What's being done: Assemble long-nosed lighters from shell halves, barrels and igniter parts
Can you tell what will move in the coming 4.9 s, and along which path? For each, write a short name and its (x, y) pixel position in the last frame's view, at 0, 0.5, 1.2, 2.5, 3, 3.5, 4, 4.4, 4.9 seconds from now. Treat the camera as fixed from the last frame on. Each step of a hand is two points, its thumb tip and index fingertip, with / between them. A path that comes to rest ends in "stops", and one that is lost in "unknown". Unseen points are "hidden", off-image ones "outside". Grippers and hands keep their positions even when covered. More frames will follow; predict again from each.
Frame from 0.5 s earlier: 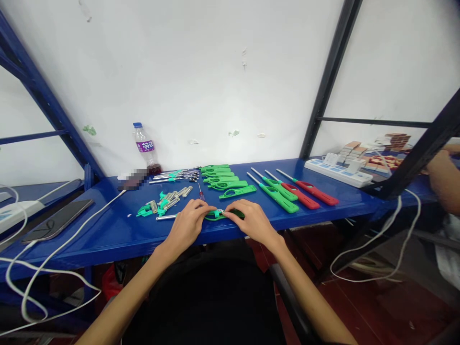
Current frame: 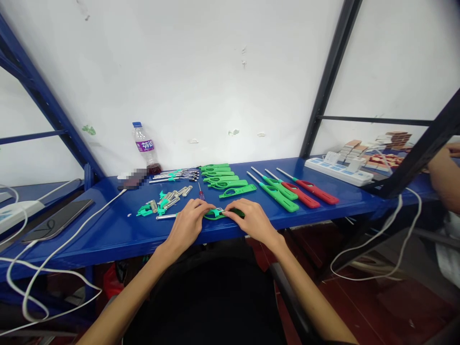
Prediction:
left hand: (205, 209)/(215, 209) (207, 209)/(215, 211) (207, 212)/(218, 211) (199, 212)/(205, 205) (192, 213)/(194, 216) (195, 214)/(196, 219) (198, 212)/(210, 213) stops
right hand: (225, 212)/(224, 214) (224, 215)/(224, 215) (224, 214)/(225, 215) (222, 220)/(225, 218) (222, 219)/(223, 217) (222, 218)/(223, 218) (221, 218)/(215, 206) (222, 219)/(211, 210) (221, 219)/(210, 211)

